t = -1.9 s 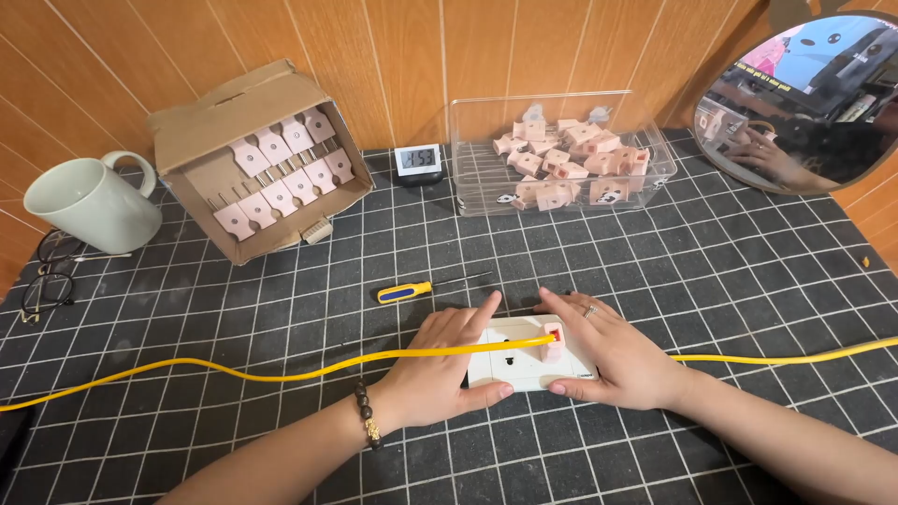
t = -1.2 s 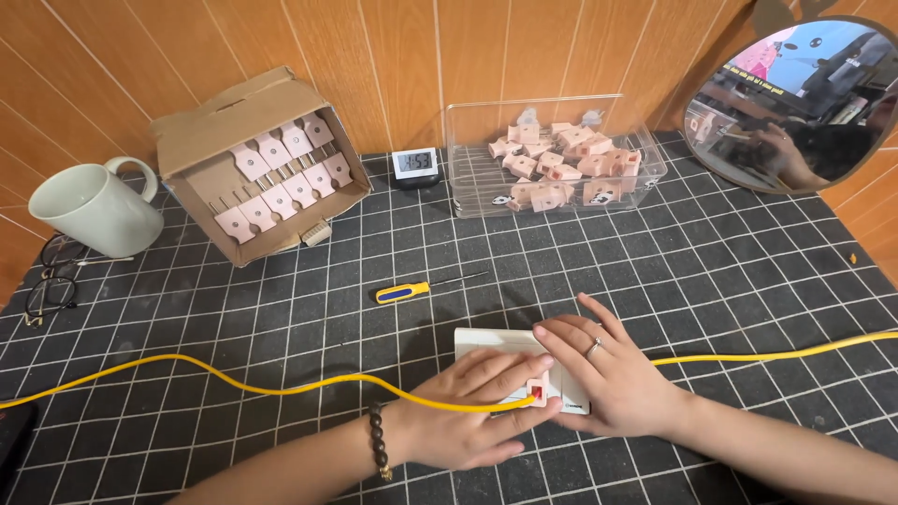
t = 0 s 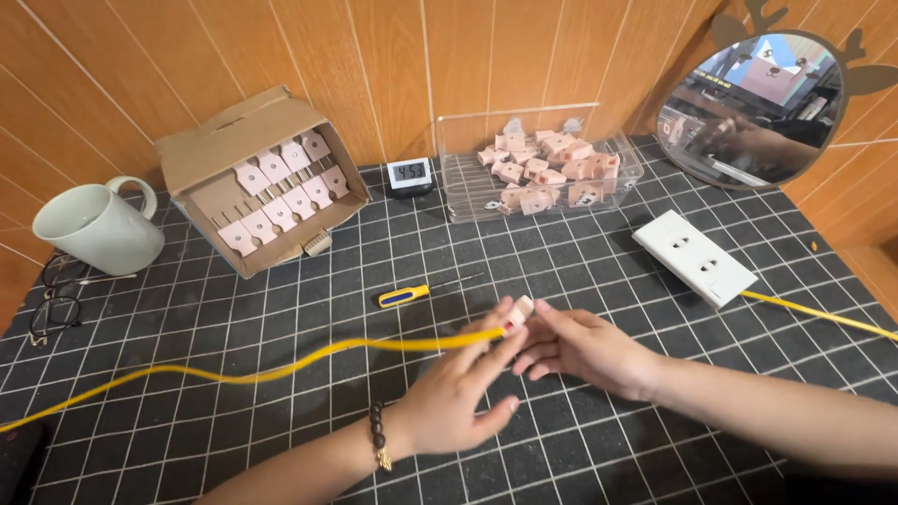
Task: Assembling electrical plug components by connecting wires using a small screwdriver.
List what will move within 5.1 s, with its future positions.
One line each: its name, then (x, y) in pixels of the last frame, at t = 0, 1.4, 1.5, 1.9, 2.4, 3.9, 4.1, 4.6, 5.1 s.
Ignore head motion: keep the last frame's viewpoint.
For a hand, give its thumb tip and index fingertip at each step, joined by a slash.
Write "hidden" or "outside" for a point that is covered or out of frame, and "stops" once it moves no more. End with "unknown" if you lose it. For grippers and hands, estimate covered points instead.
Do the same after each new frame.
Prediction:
yellow cable: (253, 379) (290, 361) (291, 362) (293, 360) (287, 356) (288, 367) stops
yellow and blue screwdriver: (425, 290) (466, 299) (465, 296) (464, 305) (461, 308) (457, 307) (460, 308) (459, 308) (455, 315)
pink plug body: (519, 313) (528, 288) (529, 289) (526, 289) (532, 292) (538, 301) stops
left hand: (520, 400)/(528, 327) (458, 309)/(468, 291) (454, 306)/(470, 289) (458, 307)/(476, 302) (453, 312)/(457, 304) (441, 304)/(456, 296) (455, 316)/(464, 294) (450, 312)/(461, 300) (441, 305)/(448, 303)
right hand: (539, 306)/(504, 341) (540, 291)/(511, 267) (539, 290)/(512, 268) (537, 291)/(508, 274) (535, 305)/(515, 278) (528, 311)/(531, 295) (529, 308)/(531, 295) (529, 301)/(530, 294) (522, 313)/(526, 299)

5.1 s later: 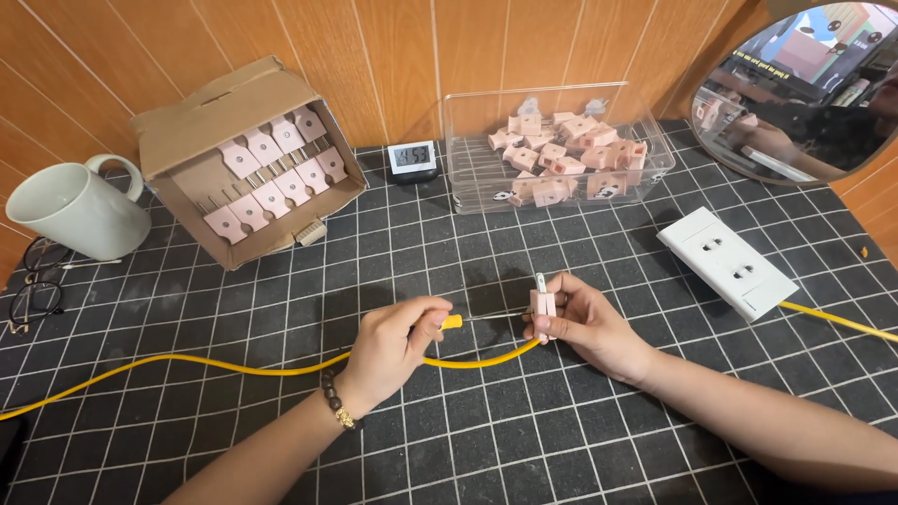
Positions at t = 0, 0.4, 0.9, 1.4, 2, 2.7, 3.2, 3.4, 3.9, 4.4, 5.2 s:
yellow and blue screwdriver: (456, 321) (461, 322) (463, 317) (459, 309) (470, 395) (465, 386) (466, 377) (472, 387) (457, 354) (454, 311) (461, 318)
pink plug body: (547, 310) (554, 302) (565, 302) (582, 296) (570, 335) (593, 273) (586, 269) stops
pink plug cover: (537, 311) (539, 304) (544, 304) (552, 294) (539, 319) (566, 295) (586, 278) (595, 270) stops
metal plug prong: (540, 282) (545, 276) (558, 279) (568, 280) (557, 285) (544, 292) (535, 281) (539, 289) (557, 289) (546, 286) (550, 295)
left hand: (441, 311)/(449, 308) (448, 321)/(460, 316) (466, 333)/(469, 310) (448, 313)/(463, 298) (495, 382)/(477, 367) (494, 375)/(487, 361) (493, 369)/(485, 357) (496, 374)/(484, 368) (475, 341)/(468, 337) (455, 321)/(452, 298) (448, 322)/(471, 306)
right hand: (531, 321)/(535, 305) (534, 312)/(535, 301) (535, 311)/(535, 298) (545, 298)/(544, 280) (547, 301)/(519, 312) (565, 270)/(566, 260) (549, 288)/(554, 262) (535, 316)/(532, 337) (546, 307)/(535, 280) (552, 285)/(539, 274) (555, 295)/(541, 295)

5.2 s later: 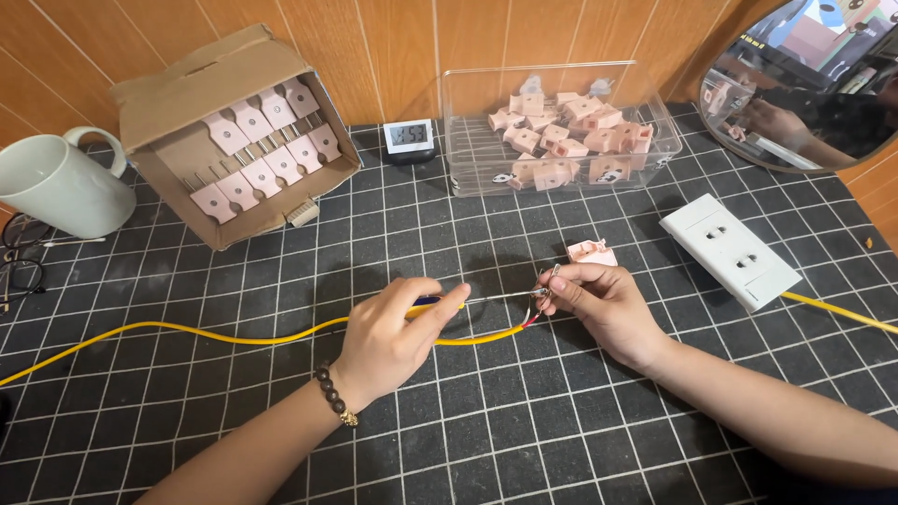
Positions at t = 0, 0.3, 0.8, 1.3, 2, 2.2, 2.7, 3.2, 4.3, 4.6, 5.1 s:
yellow and blue screwdriver: (457, 303) (458, 305) (459, 300) (472, 356) (466, 349) (468, 353) (475, 360) (454, 298) (456, 306) (450, 311) (466, 360)
metal plug prong: (549, 281) (546, 285) (547, 282) (553, 280) (555, 273) (549, 268) (535, 256) stops
metal plug prong: hidden hidden hidden (536, 284) (525, 269) (528, 276) (541, 297) (544, 288) (543, 297) (540, 298) (546, 294)
left hand: (444, 307)/(468, 290) (443, 303)/(458, 294) (450, 297)/(456, 293) (464, 355)/(468, 342) (459, 347)/(468, 335) (461, 352)/(468, 340) (486, 377)/(490, 336) (448, 307)/(460, 294) (460, 319)/(462, 296) (437, 296)/(446, 294) (465, 359)/(468, 342)
right hand: (554, 281)/(539, 280) (548, 286)/(539, 285) (548, 281)/(539, 279) (553, 282)/(545, 276) (563, 268)/(563, 266) (564, 265)/(560, 255) (542, 292)/(528, 287) (549, 283)/(536, 280) (543, 291)/(538, 288) (541, 296)/(536, 292) (551, 286)/(537, 287)

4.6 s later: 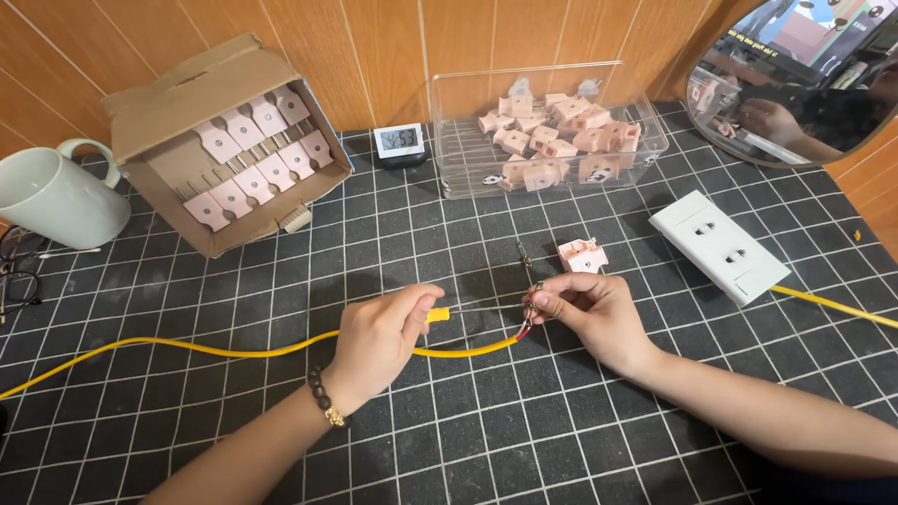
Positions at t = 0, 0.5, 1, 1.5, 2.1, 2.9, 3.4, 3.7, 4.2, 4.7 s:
yellow cable: (255, 353) (251, 357) (244, 357) (245, 357) (216, 331) (213, 304) stops
yellow and blue screwdriver: (442, 314) (460, 362) (459, 355) (459, 349) (455, 393) (438, 328) (432, 393) (430, 395) (429, 394) (440, 396)
pink plug body: (574, 254) (574, 254) (574, 254) (574, 254) (574, 254) (573, 245) (532, 353) (535, 356) (533, 336) (521, 344)
metal plug prong: (532, 299) (537, 294) (532, 286) (528, 299) (506, 339) (454, 300) (490, 349) (493, 352) (500, 352) (507, 358)
left hand: (428, 299)/(438, 297) (458, 361)/(461, 344) (454, 350)/(455, 339) (451, 347)/(453, 333) (475, 354)/(492, 337) (437, 305)/(436, 299) (468, 344)/(474, 338) (478, 353)/(481, 342) (481, 355)/(486, 345) (488, 360)/(495, 348)
right hand: (532, 296)/(527, 293) (542, 286)/(529, 287) (538, 284)/(531, 279) (524, 305)/(525, 299) (517, 351)/(508, 335) (592, 288)/(570, 252) (539, 320)/(499, 327) (521, 369)/(493, 307) (518, 360)/(504, 270) (510, 373)/(501, 368)

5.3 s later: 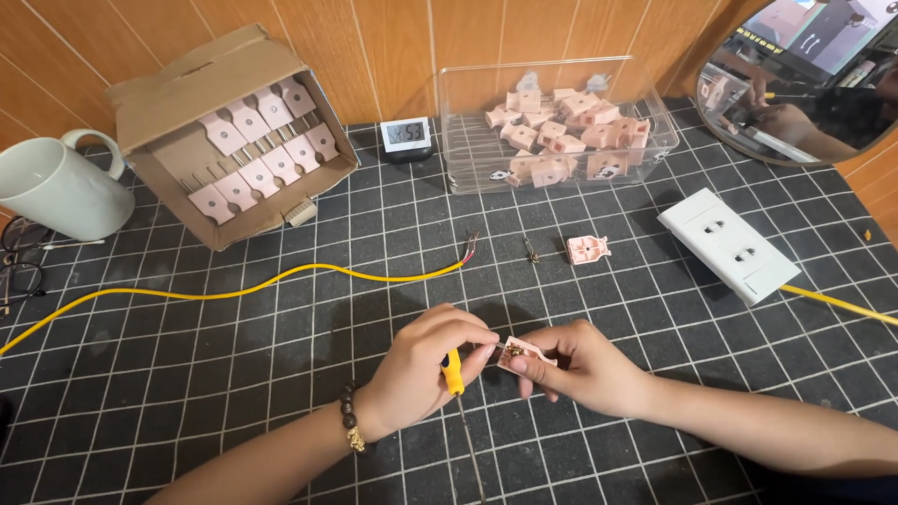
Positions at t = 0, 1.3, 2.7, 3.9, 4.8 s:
yellow and blue screwdriver: (456, 386) (470, 312) (488, 346) (474, 310) (475, 318)
pink plug body: (523, 356) (565, 281) (574, 265) (565, 276) (556, 286)
metal plug prong: (511, 349) (546, 273) (567, 247) (549, 265) (540, 274)
left hand: (492, 350)/(495, 341) (464, 325)/(466, 305) (478, 372)/(509, 340) (453, 315)/(475, 307) (477, 335)/(470, 302)
right hand: (511, 365)/(513, 391) (550, 287)/(534, 265) (563, 259)/(549, 276) (549, 282)/(535, 260) (542, 291)/(529, 270)

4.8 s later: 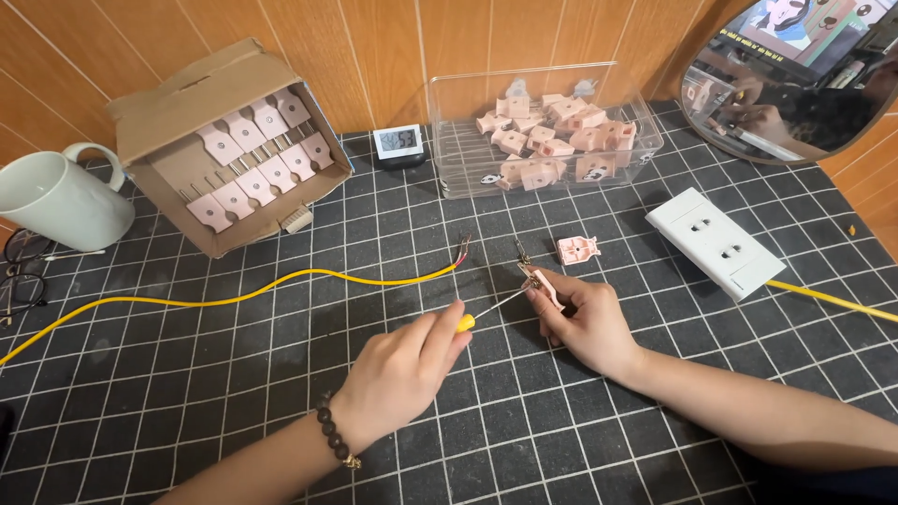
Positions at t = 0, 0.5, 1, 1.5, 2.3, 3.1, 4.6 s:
yellow and blue screwdriver: (466, 323) (477, 322) (475, 321) (457, 302) (442, 311) (419, 325) (450, 378)
pink plug body: (546, 289) (544, 289) (544, 291) (568, 256) (553, 263) (539, 273) (522, 317)
metal plug prong: (521, 252) (521, 252) (521, 252) (521, 252) (516, 255) (501, 262) (482, 346)
metal plug prong: (530, 278) (529, 279) (528, 281) (537, 267) (552, 243) (537, 249) (517, 289)
left hand: (468, 339)/(460, 306) (467, 339)/(473, 323) (466, 337)/(470, 318) (445, 312)/(467, 292) (457, 319)/(458, 295) (456, 320)/(460, 308) (469, 336)/(480, 330)
right hand: (533, 294)/(520, 274) (531, 296)/(518, 273) (531, 298)/(517, 277) (576, 249)/(549, 259) (559, 251)/(535, 270) (546, 261)/(518, 280) (522, 313)/(493, 315)

